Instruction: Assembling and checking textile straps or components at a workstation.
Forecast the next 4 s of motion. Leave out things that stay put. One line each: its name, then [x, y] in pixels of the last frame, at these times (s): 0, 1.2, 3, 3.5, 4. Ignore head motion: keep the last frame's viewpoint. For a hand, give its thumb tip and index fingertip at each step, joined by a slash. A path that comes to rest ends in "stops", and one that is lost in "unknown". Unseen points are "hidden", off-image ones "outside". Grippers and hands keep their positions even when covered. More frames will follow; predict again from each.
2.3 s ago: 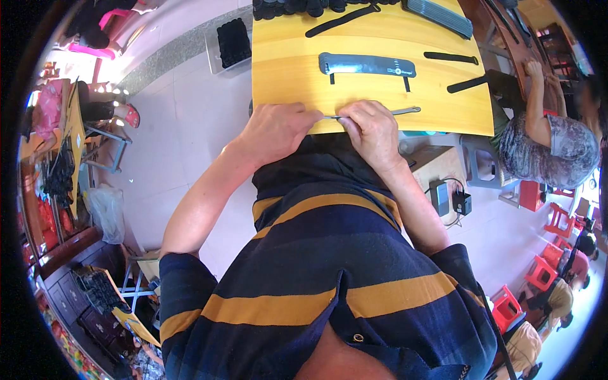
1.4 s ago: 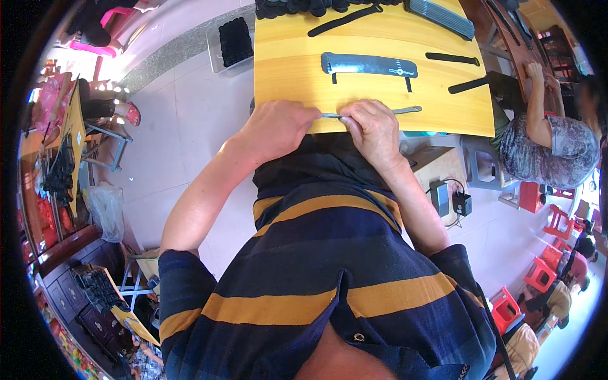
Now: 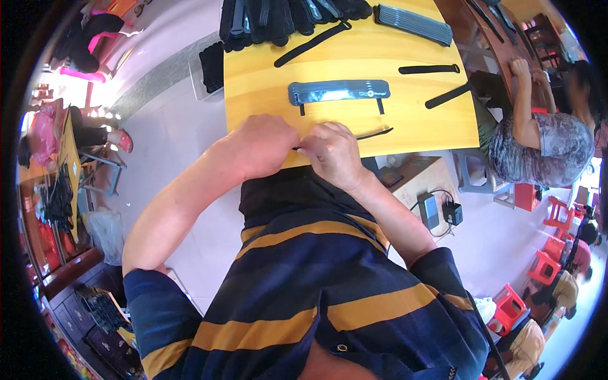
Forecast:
left hand: [280, 149]/[281, 150] [280, 149]/[284, 148] [273, 160]/[284, 152] stops

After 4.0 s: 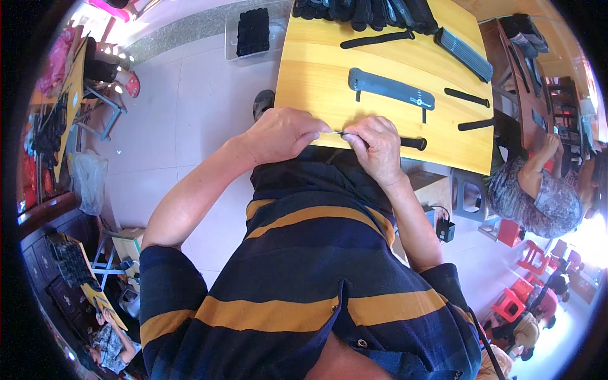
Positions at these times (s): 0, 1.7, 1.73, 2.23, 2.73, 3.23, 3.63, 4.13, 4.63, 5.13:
yellow-handled screwdriver: [331, 132] hidden hidden hidden [334, 140] [360, 145] [358, 148] [356, 148] [349, 148] hidden
long black buckle strap: hidden [393, 137] [393, 137] [390, 135] [388, 103] [401, 91] [392, 90] [382, 87] [378, 92] [353, 104]
short grey logo strap: hidden hidden hidden hidden hidden [396, 111] [387, 111] [382, 110] [380, 117] [355, 127]
left hand: [314, 135]/[324, 132] [318, 132]/[315, 132] [318, 132]/[315, 133] [318, 130]/[322, 131] [328, 140]/[346, 136] [355, 149]/[371, 142] [353, 151]/[367, 145] [351, 151]/[366, 145] [354, 168]/[358, 152] [357, 185]/[342, 170]

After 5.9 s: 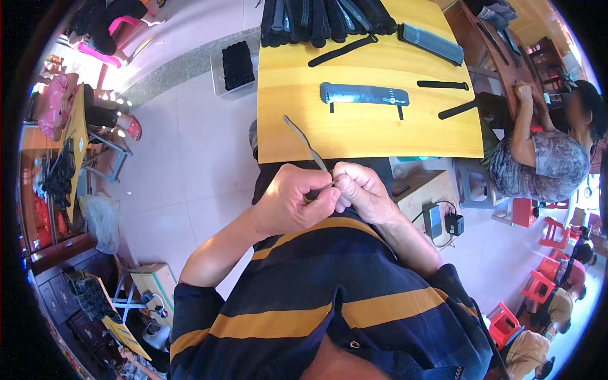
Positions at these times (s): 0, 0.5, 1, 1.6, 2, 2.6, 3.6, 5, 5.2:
yellow-handled screwdriver: hidden hidden [162, 210] [194, 193] [235, 173] [393, 155] [282, 55] stops
long black buckle strap: [312, 150] [284, 187] [155, 185] [212, 166] [270, 154] [404, 142] [390, 127] [364, 108] [363, 106]
short grey logo strap: [319, 161] [389, 172] [429, 166] [451, 131] [452, 125] stops
left hand: [336, 194]/[324, 205] [231, 200]/[208, 203] [133, 197]/[143, 213] [177, 174]/[186, 189] [238, 157]/[228, 182] [407, 163]/[388, 180] [294, 97]/[295, 81] [316, 112]/[315, 117] [318, 108]/[316, 114]
right hand: [341, 178]/[339, 198] [428, 162]/[433, 175] [471, 165]/[470, 176] [470, 140]/[475, 148] [475, 123]/[478, 123] [396, 154]/[396, 137] [405, 126]/[397, 126] [404, 115]/[405, 118] [405, 115]/[407, 117]

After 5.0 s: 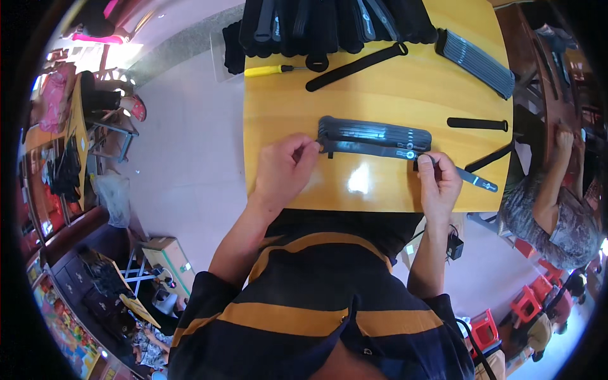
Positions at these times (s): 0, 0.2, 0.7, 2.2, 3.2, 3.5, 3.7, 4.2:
left hand: [315, 146]/[314, 150] [317, 143]/[314, 149] [317, 144]/[312, 151] [316, 144]/[310, 150] [318, 135]/[307, 142] [302, 138]/[292, 145] [311, 125]/[303, 127] [308, 122]/[305, 123]
right hand: [421, 157]/[422, 160] [423, 155]/[425, 158] [423, 156]/[424, 160] [419, 154]/[422, 157] [419, 146]/[427, 145] [429, 150]/[440, 143] [356, 156]/[356, 144] [349, 170]/[357, 143]

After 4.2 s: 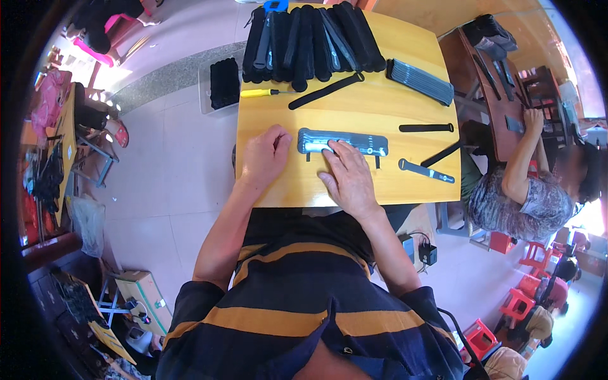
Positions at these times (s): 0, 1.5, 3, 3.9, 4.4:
long black buckle strap: [326, 90] [326, 90] [318, 112] [240, 138] [288, 186]
left hand: [288, 136]/[285, 138] [284, 143]/[280, 144] [288, 117]/[281, 113] [227, 157]/[222, 150] [283, 201]/[269, 176]
right hand: [323, 175]/[328, 151] [375, 120]/[395, 100] [348, 172]/[378, 145] [304, 182]/[304, 155] [295, 170]/[293, 151]

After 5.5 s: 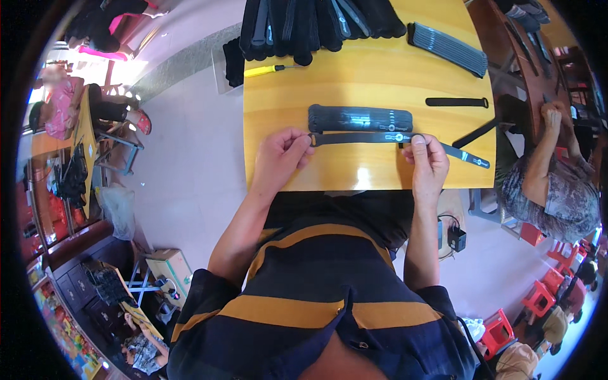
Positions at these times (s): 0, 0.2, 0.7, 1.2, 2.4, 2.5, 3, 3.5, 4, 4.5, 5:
left hand: [307, 138]/[310, 143] [307, 131]/[308, 139] [304, 134]/[303, 143] [305, 133]/[302, 142] [306, 131]/[300, 138] [306, 131]/[300, 138] [310, 127]/[305, 133] [310, 124]/[304, 132] [312, 123]/[305, 129] [312, 123]/[305, 128] [310, 116]/[304, 117]
right hand: [416, 137]/[410, 140] [413, 137]/[408, 141] [410, 140]/[408, 142] [410, 140]/[408, 142] [406, 134]/[406, 141] [406, 134]/[406, 142] [408, 131]/[410, 140] [406, 128]/[409, 133] [411, 130]/[417, 129] [327, 172]/[345, 128] [374, 158]/[406, 125]

